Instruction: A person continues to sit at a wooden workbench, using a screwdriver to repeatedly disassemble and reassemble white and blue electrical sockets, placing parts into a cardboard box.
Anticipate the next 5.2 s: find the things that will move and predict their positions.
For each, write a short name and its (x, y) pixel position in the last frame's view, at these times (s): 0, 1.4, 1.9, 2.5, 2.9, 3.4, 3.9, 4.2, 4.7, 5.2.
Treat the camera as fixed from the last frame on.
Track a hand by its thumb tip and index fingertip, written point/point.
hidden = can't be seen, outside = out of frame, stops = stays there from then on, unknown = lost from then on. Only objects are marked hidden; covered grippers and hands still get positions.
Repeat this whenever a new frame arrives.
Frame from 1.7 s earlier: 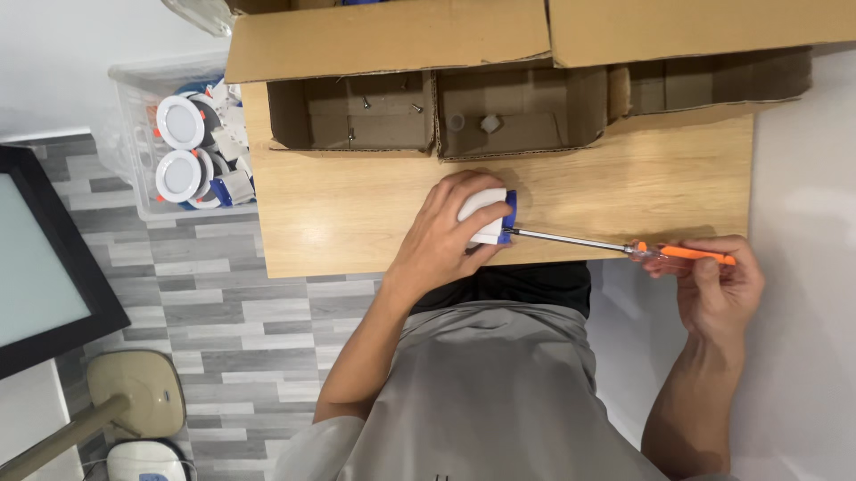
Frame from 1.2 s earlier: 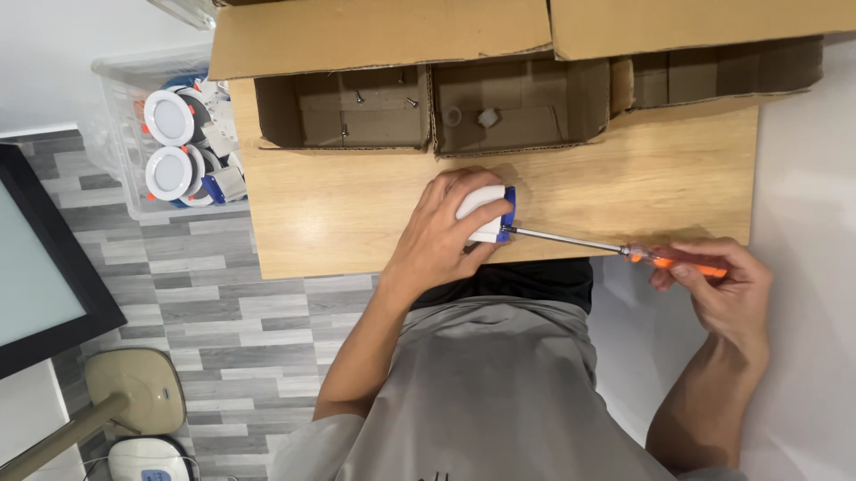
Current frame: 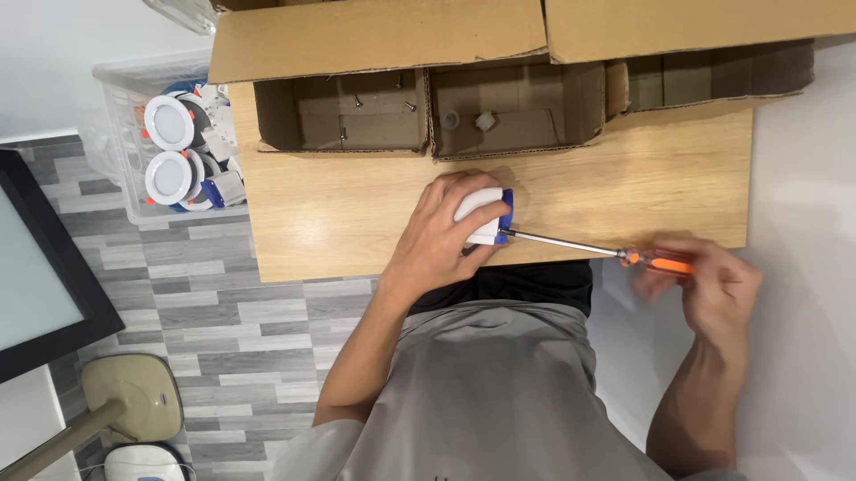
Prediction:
right hand: (700, 246)/(660, 251) (686, 243)/(660, 258) (665, 279)/(682, 266) (665, 273)/(678, 259) (696, 252)/(669, 247) (660, 277)/(680, 265) (677, 266)/(678, 253) (669, 277)/(683, 267) (678, 289)/(712, 254) (683, 279)/(684, 268)

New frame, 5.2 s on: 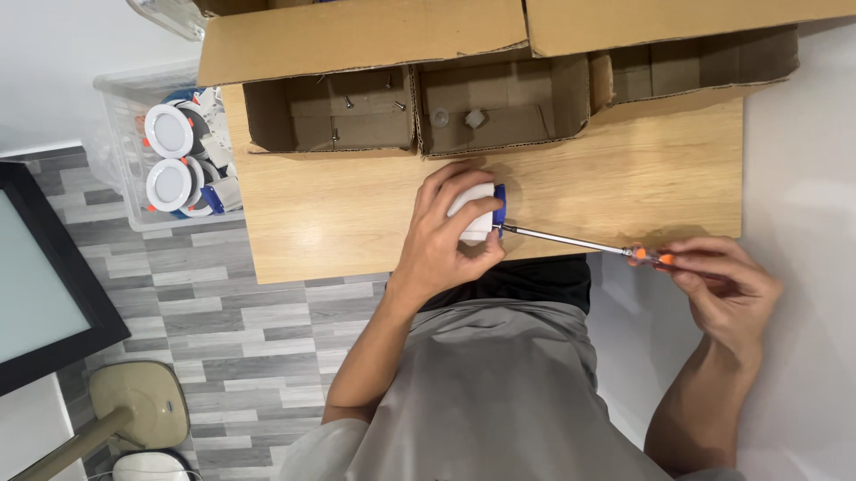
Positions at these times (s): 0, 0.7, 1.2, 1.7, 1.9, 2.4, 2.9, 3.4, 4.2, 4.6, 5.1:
orange-handled screwdriver: (621, 251) (640, 254) (652, 238) (644, 243) (644, 251) (633, 261) (629, 258) (622, 259) stops
blue socket top with black insert: (499, 208) (502, 204) (503, 214) (500, 212) (501, 211) (505, 221) stops
left hand: (493, 225)/(499, 205) (509, 235)/(506, 224) (413, 164)/(387, 152) (510, 243)/(494, 187) (508, 235)/(498, 205) (510, 250)/(501, 227) (507, 247)/(512, 226) stops
right hand: (677, 271)/(678, 260) (699, 284)/(705, 285) (707, 275)/(718, 265) (736, 265)/(728, 252) (742, 269)/(730, 253) (721, 273)/(714, 259) (713, 261)/(693, 254) (671, 283)/(688, 269) (670, 275)/(685, 261) (677, 251)/(667, 243) (674, 291)/(683, 249)

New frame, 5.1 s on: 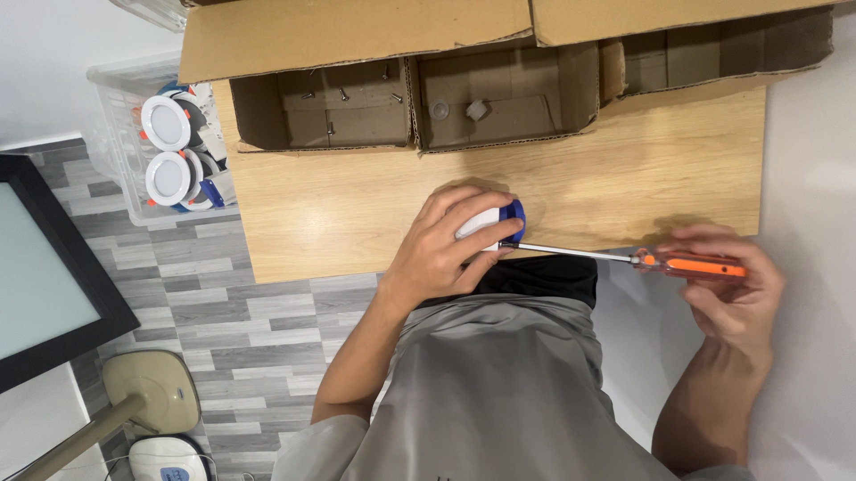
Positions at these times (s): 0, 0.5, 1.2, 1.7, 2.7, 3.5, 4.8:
orange-handled screwdriver: (631, 259) (632, 258) (630, 255) (629, 258) (630, 251) (628, 256) (650, 254)
right hand: (686, 292)/(696, 248) (685, 273)/(694, 259) (682, 269)/(692, 258) (688, 252)/(679, 247) (684, 269)/(697, 257) (674, 279)/(688, 264) (708, 284)/(722, 287)

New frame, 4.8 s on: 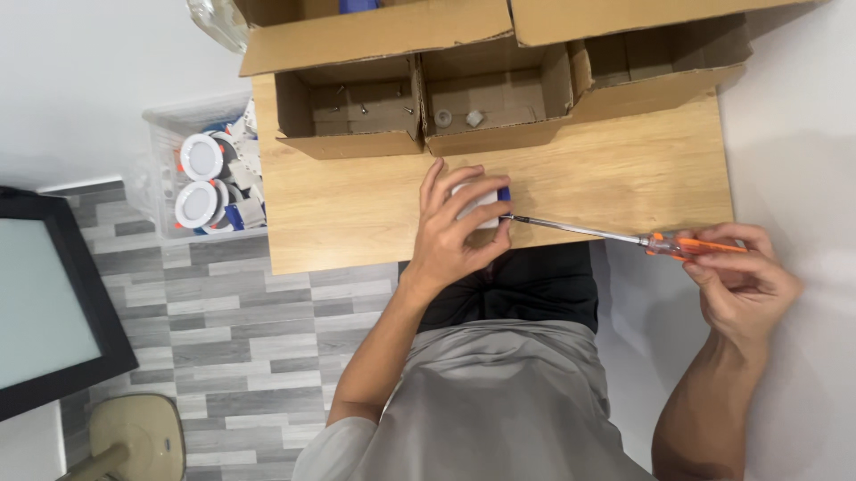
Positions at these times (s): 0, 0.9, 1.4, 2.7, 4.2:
orange-handled screwdriver: (634, 239) (658, 222) (654, 243) (618, 255) (612, 261)
white socket base: (476, 207) (485, 205) (485, 215) (479, 223) (478, 224)
left hand: (511, 218)/(509, 210) (500, 212)/(476, 181) (515, 228)/(499, 193) (501, 239)/(505, 226) (496, 239)/(507, 228)
right hand: (690, 261)/(702, 263) (705, 253)/(727, 247) (734, 255)/(735, 250) (686, 264)/(696, 251) (662, 278)/(675, 264)

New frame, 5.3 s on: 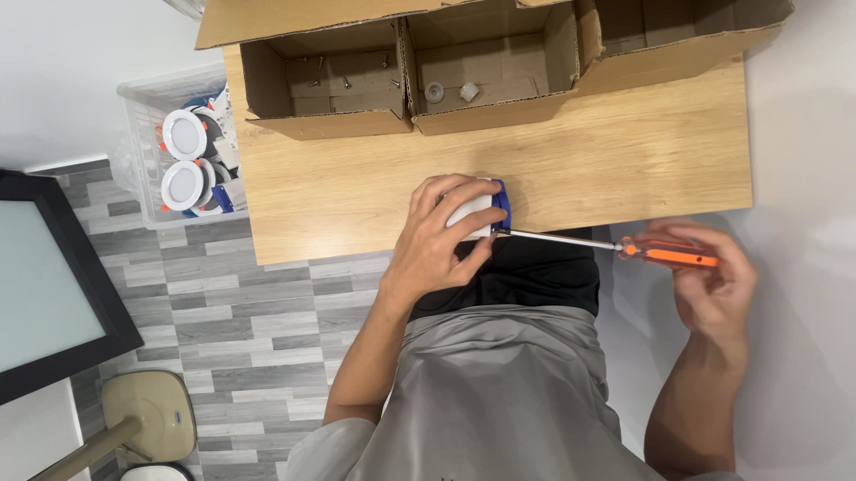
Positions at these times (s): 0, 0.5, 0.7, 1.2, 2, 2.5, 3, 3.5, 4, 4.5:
orange-handled screwdriver: (615, 246) (615, 244) (613, 240) (614, 246) (616, 247) (613, 245) (621, 251) (621, 252) (631, 255) (642, 240)
left hand: (491, 229)/(503, 217) (490, 230)/(502, 216) (490, 230)/(502, 216) (490, 229)/(502, 217) (492, 231)/(500, 217) (489, 230)/(497, 218) (492, 229)/(498, 219) (491, 228)/(498, 221) (508, 226)/(500, 225) (499, 214)/(489, 206)
right hand: (682, 272)/(675, 232) (662, 258)/(676, 243) (692, 255)/(669, 228) (672, 260)/(680, 245) (668, 265)/(677, 252) (693, 267)/(670, 229) (671, 278)/(685, 276) (672, 262)/(673, 253) (677, 280)/(690, 282) (689, 269)/(708, 273)

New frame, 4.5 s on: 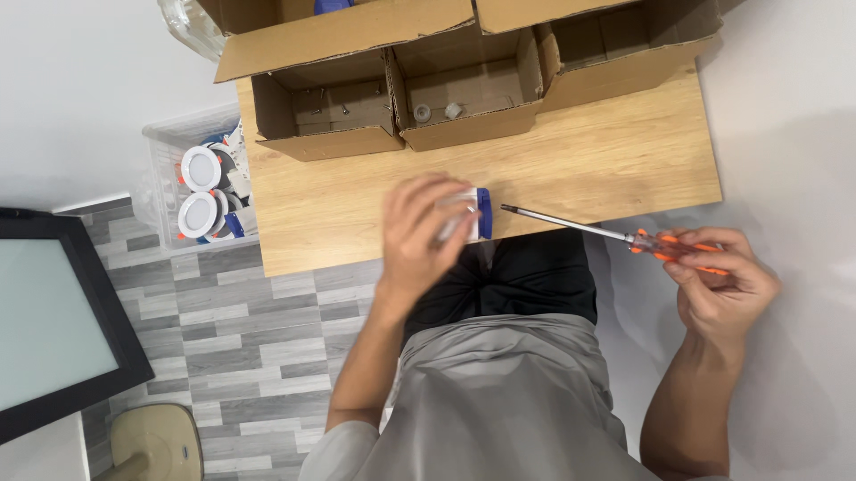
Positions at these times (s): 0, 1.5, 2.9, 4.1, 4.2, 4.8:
orange-handled screwdriver: (622, 237) (538, 184) (532, 184) (513, 250) (516, 252) (521, 254)
white socket base: (459, 216) (466, 225) (473, 243) stops
blue socket top with black insert: (484, 214) (468, 208) (414, 215) (464, 200) (469, 202) (474, 202)
left hand: (481, 212)/(471, 205) (494, 242)/(482, 170) (368, 195)/(413, 180) (429, 165)/(475, 156) (433, 169)/(480, 161) (445, 175)/(486, 164)
right hand: (668, 261)/(685, 264) (565, 198)/(573, 182) (527, 188)/(523, 173) (528, 280)/(515, 248) (531, 279)/(519, 246) (537, 280)/(523, 250)

